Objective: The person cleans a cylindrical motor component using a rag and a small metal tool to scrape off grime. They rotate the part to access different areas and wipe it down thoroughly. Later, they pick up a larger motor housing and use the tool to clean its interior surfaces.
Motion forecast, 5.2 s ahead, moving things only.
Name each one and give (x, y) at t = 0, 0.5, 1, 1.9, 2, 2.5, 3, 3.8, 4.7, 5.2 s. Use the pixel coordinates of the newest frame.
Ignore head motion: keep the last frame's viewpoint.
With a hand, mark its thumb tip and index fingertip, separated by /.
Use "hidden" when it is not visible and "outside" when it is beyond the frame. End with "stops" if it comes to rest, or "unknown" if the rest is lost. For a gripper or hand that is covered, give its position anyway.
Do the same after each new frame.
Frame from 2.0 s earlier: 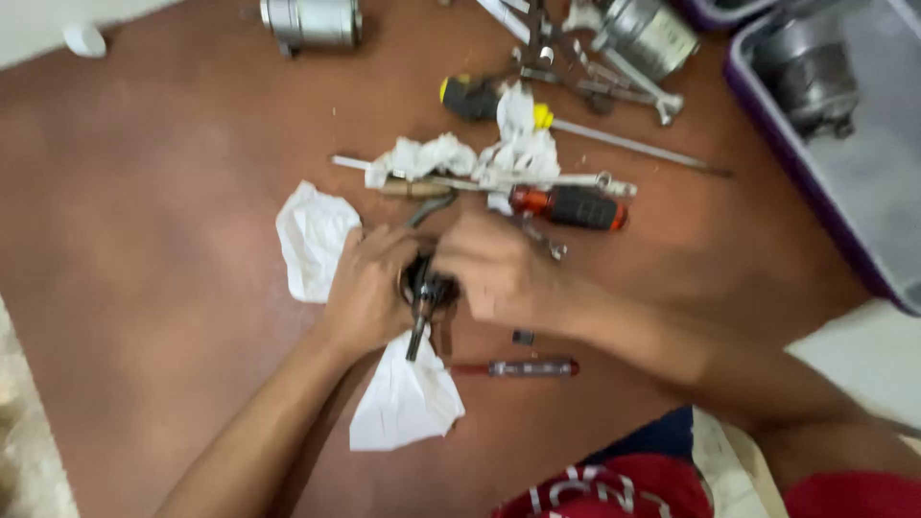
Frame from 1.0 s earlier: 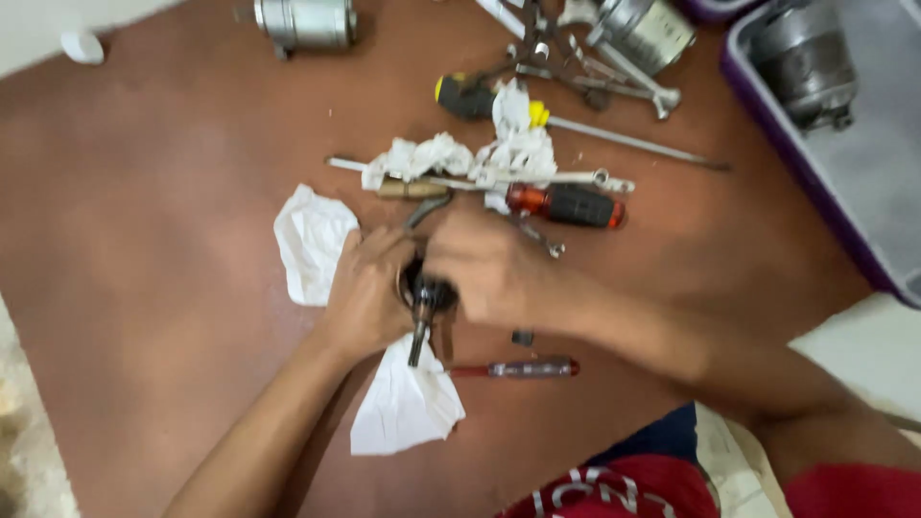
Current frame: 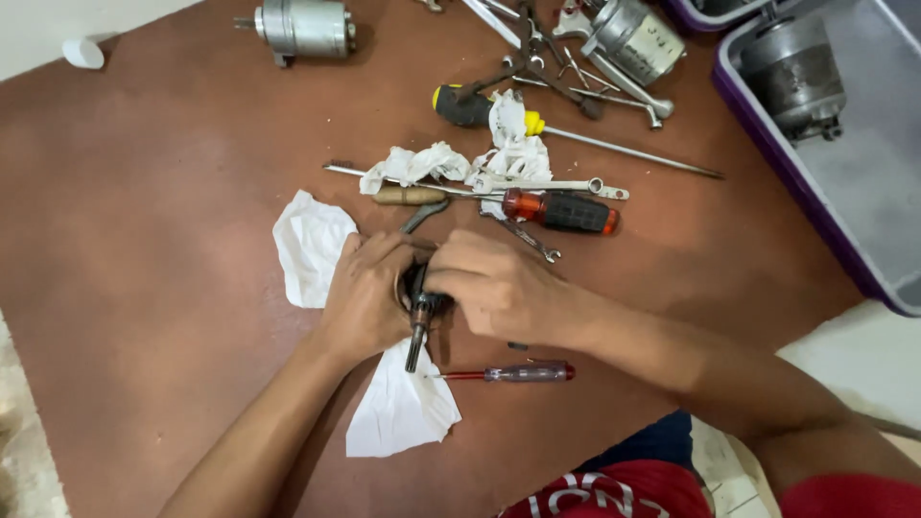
motor armature with shaft: (423, 299) (429, 295) (434, 301) (432, 306) (435, 302) stops
dark folded sandpaper piece: (518, 344) (518, 344) (518, 344) (518, 344) (518, 344) (518, 344) (506, 288) (501, 297) (494, 312) (492, 304)
left hand: (437, 302)/(423, 268) (444, 311)/(433, 240) (449, 321)/(438, 233) (445, 317)/(447, 258) (451, 325)/(449, 260) (464, 330)/(449, 257) (460, 325)/(448, 257) (451, 318)/(449, 255) (455, 328)/(445, 236) (463, 312)/(441, 267)
right hand: (443, 273)/(417, 286) (465, 242)/(453, 239) (460, 259)/(456, 255) (444, 318)/(432, 301) (452, 268)/(447, 270) (548, 310)/(530, 304) (493, 291)/(490, 285) (482, 278)/(466, 272) (475, 299)/(475, 299) (468, 291)/(457, 286)

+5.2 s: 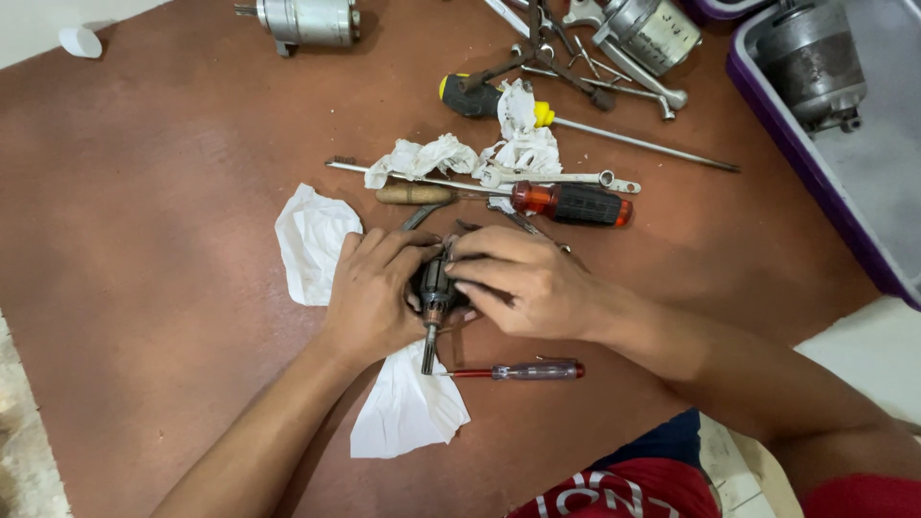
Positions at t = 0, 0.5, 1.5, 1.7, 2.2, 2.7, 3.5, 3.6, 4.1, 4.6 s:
dark folded sandpaper piece: (492, 292) (494, 287) (498, 277) (497, 270) hidden hidden (506, 240) (502, 258) (493, 291) hidden
left hand: (460, 303)/(437, 256) (446, 287)/(439, 250) (440, 281)/(441, 253) (438, 281)/(438, 254) (435, 277)/(438, 248) (432, 283)/(444, 247) (431, 284)/(440, 256) (418, 278)/(441, 255) (422, 279)/(440, 256) (413, 286)/(440, 248)
right hand: (465, 281)/(454, 276) (453, 282)/(440, 280) (456, 266)/(450, 267) (458, 254)/(451, 252) (451, 268)/(444, 270) (459, 255)/(452, 254) (467, 251)/(456, 241) (460, 260)/(453, 253) (459, 272)/(446, 270) (458, 278)/(434, 276)

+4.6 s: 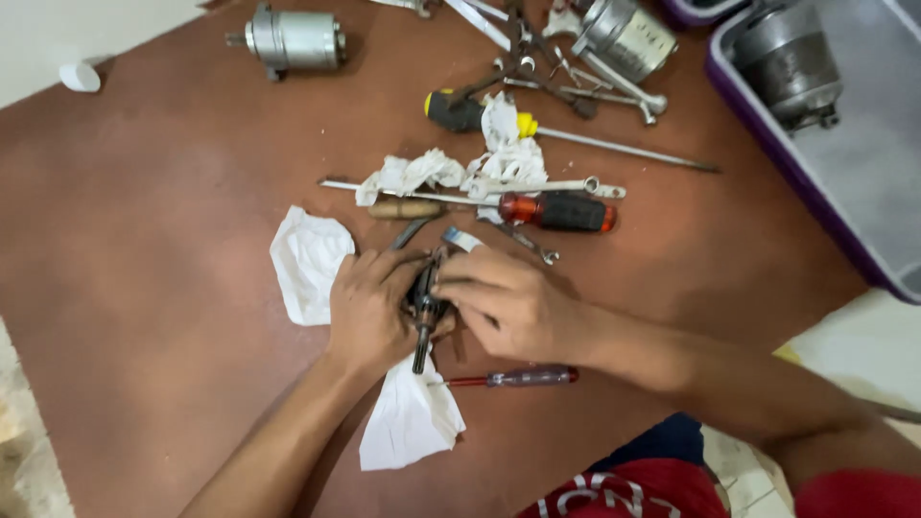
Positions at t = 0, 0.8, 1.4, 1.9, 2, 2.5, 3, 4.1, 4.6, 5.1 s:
dirty gray-brown rag: hidden hidden hidden (462, 293) hidden hidden hidden hidden (454, 314) hidden
dark folded sandpaper piece: hidden hidden hidden (492, 278) (493, 282) (489, 301) hidden hidden hidden hidden
left hand: (412, 299)/(437, 262) (406, 308)/(439, 267) (410, 300)/(442, 267) (407, 296)/(439, 265) (420, 295)/(438, 266) (426, 291)/(432, 269) (444, 298)/(429, 264) (458, 311)/(429, 266) stops
right hand: (454, 291)/(430, 290) (458, 274)/(438, 273) (452, 278)/(440, 276) (462, 258)/(449, 254) (462, 263)/(448, 257) (457, 279)/(441, 271) (464, 289)/(437, 286) (462, 288)/(443, 282) (465, 279)/(445, 272) (455, 293)/(435, 291)

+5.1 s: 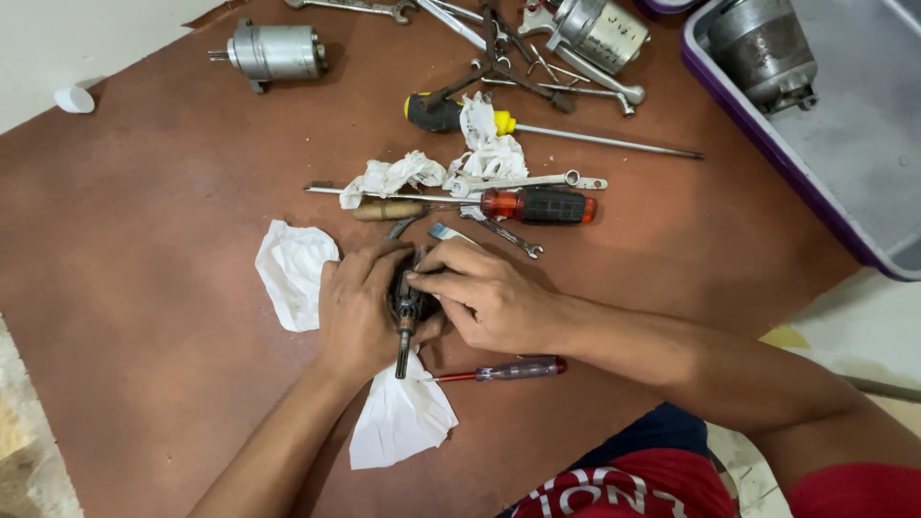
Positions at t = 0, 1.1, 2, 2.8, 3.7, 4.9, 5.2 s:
motor armature with shaft: (407, 302) (402, 298) (409, 300) (405, 295) (372, 301) (395, 307) (397, 305)
dirty gray-brown rag: hidden hidden hidden (440, 283) (428, 284) (428, 311) (429, 268)
left hand: (438, 308)/(415, 250) (438, 306)/(413, 255) (412, 283)/(412, 256) (433, 301)/(409, 259) (420, 315)/(406, 262) (425, 311)/(413, 251) (431, 304)/(406, 261)
right hand: (433, 285)/(413, 285) (432, 283)/(415, 279) (425, 283)/(406, 287) (451, 224)/(428, 230) (466, 237)/(455, 231) (450, 298)/(399, 279) (451, 299)/(399, 281)

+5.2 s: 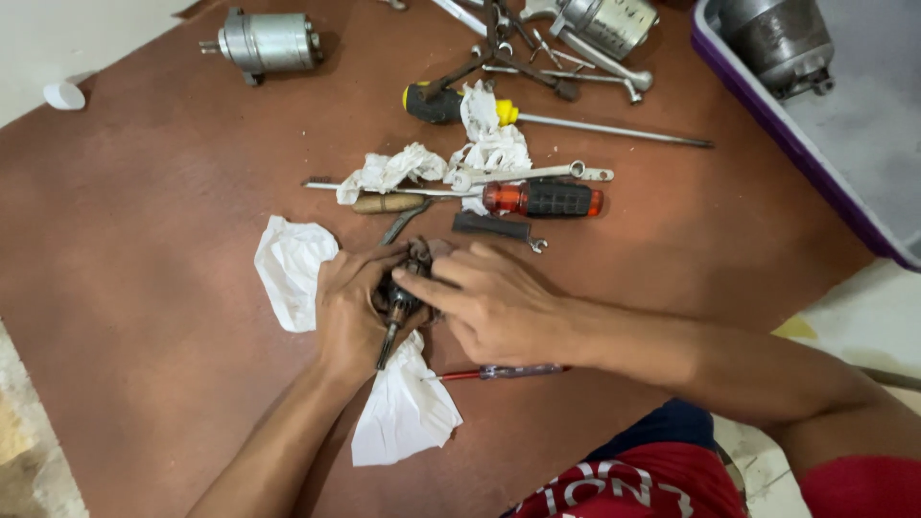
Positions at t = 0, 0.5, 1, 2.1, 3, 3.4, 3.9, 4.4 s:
motor armature with shaft: (400, 304) (402, 300) (402, 300) (404, 298) (396, 288) (389, 290) (363, 289) (370, 300)
dirty gray-brown rag: (432, 266) (432, 301) (429, 305) (431, 293) (431, 261) (431, 262) (425, 305) (425, 305)
left hand: (434, 302)/(409, 259) (436, 303)/(406, 269) (437, 305)/(404, 270) (444, 309)/(411, 262) (436, 302)/(400, 264) (435, 288)/(399, 265) (406, 282)/(399, 267) (419, 316)/(403, 265)
right hand: (453, 298)/(401, 280) (453, 290)/(403, 264) (450, 290)/(398, 260) (453, 289)/(404, 263) (456, 299)/(400, 258) (451, 309)/(400, 265) (456, 283)/(415, 236) (451, 274)/(420, 242)

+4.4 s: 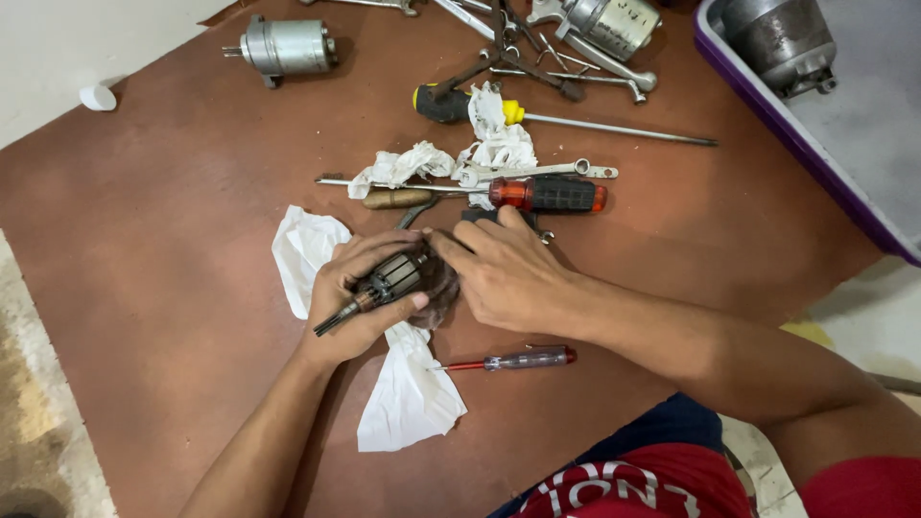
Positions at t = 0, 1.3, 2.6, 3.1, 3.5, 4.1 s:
motor armature with shaft: (383, 285) (392, 290) (403, 275) (393, 270) (394, 265) (399, 255)
dirty gray-brown rag: (439, 288) (439, 288) (421, 298) stops
thin blue-gray strip: hidden (418, 270) (428, 258) (418, 255) (424, 250) (430, 246)
left hand: (429, 302)/(415, 253) (429, 302)/(390, 187) (397, 296)/(388, 272) (377, 230)/(370, 244) (364, 191)/(371, 245) (376, 208)/(374, 199)
right hand: (463, 264)/(433, 233) (422, 289)/(398, 255) (428, 293)/(416, 248) (419, 288)/(415, 245) (417, 288)/(421, 244) (415, 284)/(433, 247)

